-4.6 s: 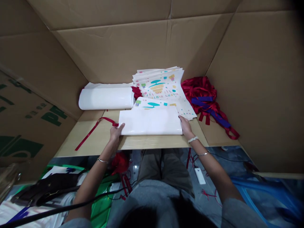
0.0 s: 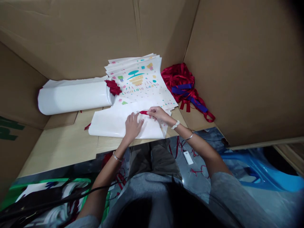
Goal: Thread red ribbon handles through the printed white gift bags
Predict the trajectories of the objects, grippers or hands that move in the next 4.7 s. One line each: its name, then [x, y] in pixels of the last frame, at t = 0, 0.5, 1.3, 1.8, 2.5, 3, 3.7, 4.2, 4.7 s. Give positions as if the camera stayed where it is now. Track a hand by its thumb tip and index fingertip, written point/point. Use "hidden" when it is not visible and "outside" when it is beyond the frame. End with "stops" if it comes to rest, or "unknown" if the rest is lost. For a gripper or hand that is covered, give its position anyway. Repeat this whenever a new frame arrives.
white printed birthday gift bag: [124, 122] [113, 118] [119, 123] [119, 122] [118, 123] [118, 123] [115, 125] stops
red ribbon handle: [145, 113] [143, 114] [147, 118] [146, 117] [144, 117] [144, 118] [139, 120] [140, 120] [145, 119]
thin metal threading rod: [186, 127] [185, 121] [183, 123] [182, 118] [180, 114] [179, 116] [173, 118] [171, 119] [168, 113]
left hand: [143, 119]/[140, 115] [123, 125]/[119, 116] [138, 118]/[135, 120] [138, 118]/[138, 119] [136, 118]/[137, 120] [136, 118]/[137, 120] [133, 127]/[134, 120] stops
right hand: [147, 113]/[149, 116] [148, 115]/[151, 118] [150, 119]/[154, 122] [149, 114]/[151, 118] [147, 116]/[146, 118] [146, 117]/[146, 119] [141, 119]/[143, 121] [134, 122]/[140, 122] [152, 115]/[159, 118]

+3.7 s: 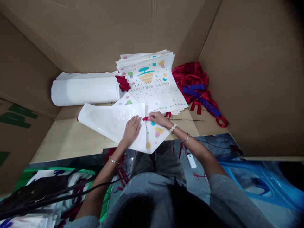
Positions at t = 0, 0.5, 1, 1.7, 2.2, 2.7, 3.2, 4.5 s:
white printed birthday gift bag: [123, 122] [122, 122] [122, 121] [122, 121] [122, 122] [122, 122] [122, 122] [129, 123]
red ribbon handle: [147, 118] [148, 119] [154, 118] [158, 119] [158, 117] [158, 116] [157, 116] [156, 113]
thin metal threading rod: [183, 120] [180, 121] [179, 114] [184, 115] [189, 116] [190, 116] [191, 117] hidden
left hand: [140, 125]/[142, 118] [142, 126]/[143, 118] [142, 126]/[142, 118] [142, 126]/[142, 118] [142, 126]/[142, 118] [142, 126]/[142, 118] [142, 125]/[141, 115] [148, 105]/[150, 110]
right hand: [149, 118]/[151, 120] [142, 120]/[148, 121] [162, 115]/[168, 118] [169, 119]/[168, 121] [169, 117]/[170, 118] [170, 112]/[169, 109] [175, 118]/[175, 120] [167, 114]/[164, 114]

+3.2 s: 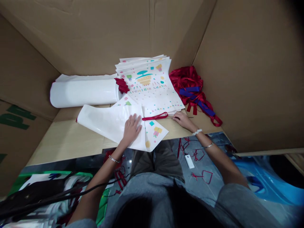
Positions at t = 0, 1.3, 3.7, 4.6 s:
white printed birthday gift bag: [121, 122] [129, 123] [152, 48] [148, 106]
red ribbon handle: [156, 117] [154, 113] [78, 40] [106, 115]
left hand: [141, 126]/[140, 116] [147, 106]/[149, 111] [86, 83]/[74, 75] [113, 119]/[111, 119]
right hand: [173, 118]/[172, 120] [165, 115]/[162, 114] [198, 8]/[191, 11] [174, 103]/[175, 104]

